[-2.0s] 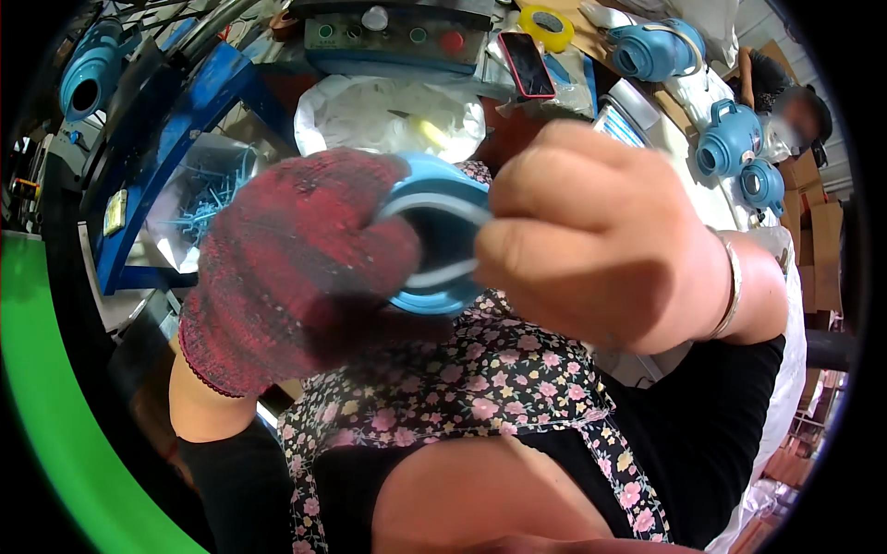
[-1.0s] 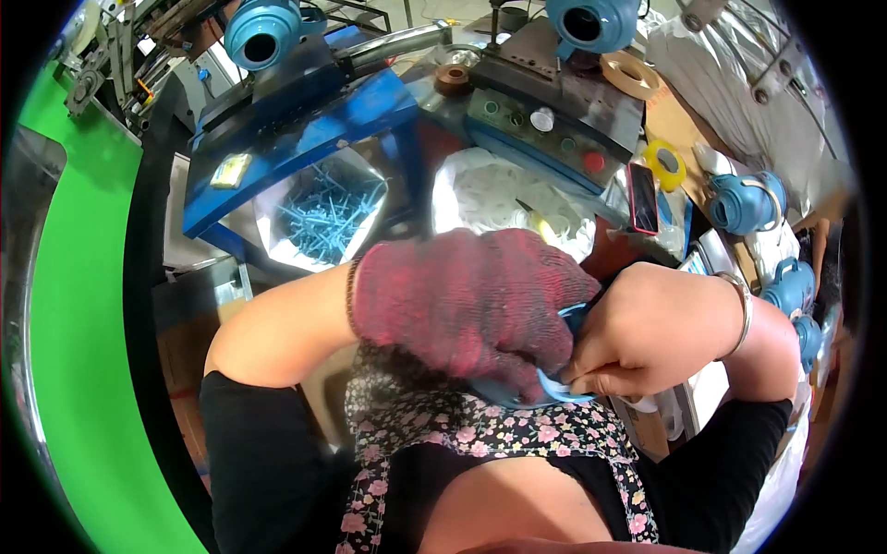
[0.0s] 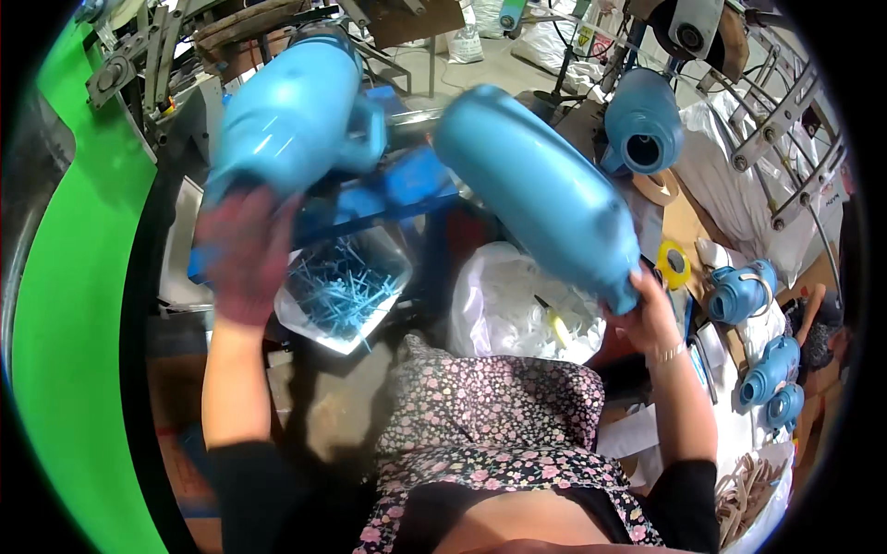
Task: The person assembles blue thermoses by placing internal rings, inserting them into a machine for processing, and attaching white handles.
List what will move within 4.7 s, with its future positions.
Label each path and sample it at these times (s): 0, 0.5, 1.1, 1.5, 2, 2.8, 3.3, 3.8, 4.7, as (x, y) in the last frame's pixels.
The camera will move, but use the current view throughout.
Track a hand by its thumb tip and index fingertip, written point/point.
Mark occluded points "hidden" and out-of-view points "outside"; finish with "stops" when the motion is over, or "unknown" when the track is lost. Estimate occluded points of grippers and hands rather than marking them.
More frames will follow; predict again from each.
blue thermos shell: (543, 197) (323, 64) (342, 72) (367, 83) stops
blue thermos shell: (288, 122) (238, 371) (245, 383) (254, 378) (619, 360) (644, 152) (675, 138) stops
blue thermos shell: (643, 120) (643, 120) (643, 120) (643, 120) (643, 120) (482, 389) (559, 400) (586, 405) (540, 409)
left hand: (296, 201)/(284, 191) (192, 458)/(160, 453) (179, 468)/(156, 460) (205, 397)/(189, 354) (595, 203)/(602, 179) (321, 378)/(311, 339) (447, 364)/(484, 319) (562, 383)/(579, 340) (513, 392)/(517, 384)
right hand: (636, 270)/(620, 253) (335, 79)/(335, 86) (285, 76)/(295, 23) (263, 436)/(136, 309) (679, 456)/(664, 427) (594, 173)/(576, 174) (605, 292)/(599, 285) (744, 468)/(741, 468) (600, 350)/(591, 335)

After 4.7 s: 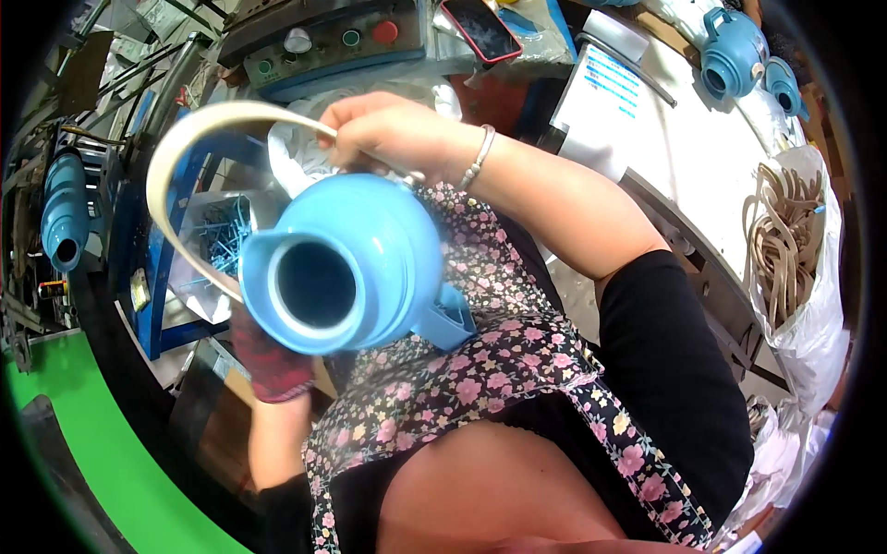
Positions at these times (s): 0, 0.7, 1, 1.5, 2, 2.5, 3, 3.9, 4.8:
blue thermos shell: (346, 263) (391, 255) (391, 217) (771, 87) stops
blue thermos shell: hidden hidden hidden hidden (280, 469) (302, 463) (256, 442) (471, 131) (247, 213)
curved off-white handle: (194, 138) (263, 119) (242, 44) hidden hidden hidden hidden hidden hidden
left hand: (254, 286)/(285, 262) (238, 249)/(233, 220) (254, 190)/(265, 171) (245, 264)/(238, 250) (290, 351)/(277, 349) (319, 413)/(315, 419) (282, 445)/(270, 428) (477, 276)/(453, 244) (260, 397)/(237, 375)
right hand: (332, 157)/(317, 147) (397, 140)/(350, 124) (396, 278)/(364, 51) (794, 188)/(777, 165) (497, 133)/(493, 112) (534, 103)/(536, 96) (467, 131)/(471, 124) (618, 94)/(617, 78) (366, 171)/(336, 144)

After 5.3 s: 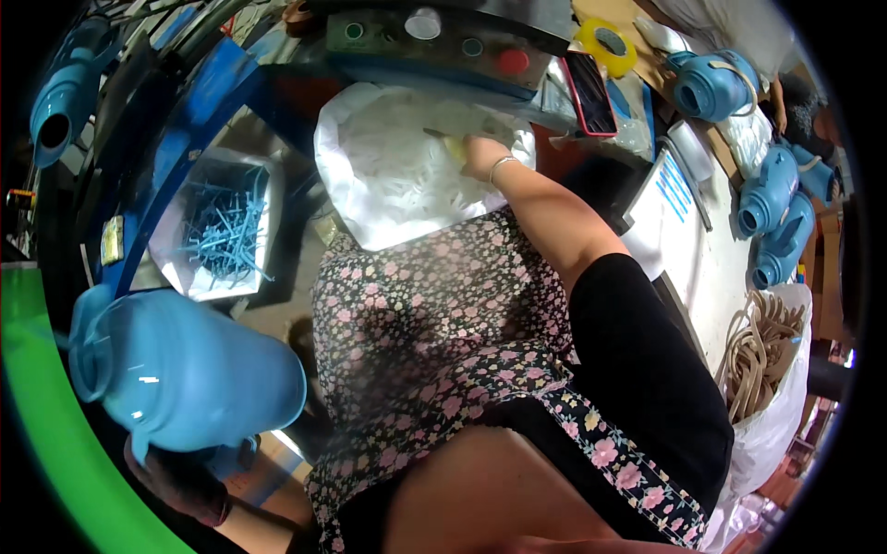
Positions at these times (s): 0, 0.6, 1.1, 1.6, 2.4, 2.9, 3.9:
blue thermos shell: (187, 371) (292, 387) (243, 324) (214, 244) (228, 300) outside outside
translucent white sealing ring: hidden hidden hidden hidden (429, 109) (579, 391) hidden
yellow-handled knife: (452, 144) (355, 307) (462, 277) (429, 165) (471, 205) (517, 252) (517, 252)
blue plastic sprue scrap: (67, 341) (375, 313) hidden hidden hidden hidden hidden
left hand: (145, 451)/(139, 416) (243, 376)/(243, 341) (263, 352)/(247, 343) (209, 304)/(185, 288) (222, 381)/(190, 356) (484, 473)/(503, 385) (516, 488)/(531, 467)
right hand: (467, 156)/(468, 142) (407, 298)/(385, 282) (475, 299)/(454, 271) (450, 185)/(420, 158) (440, 143)/(429, 133) (670, 377)/(640, 272) (594, 450)/(601, 435)

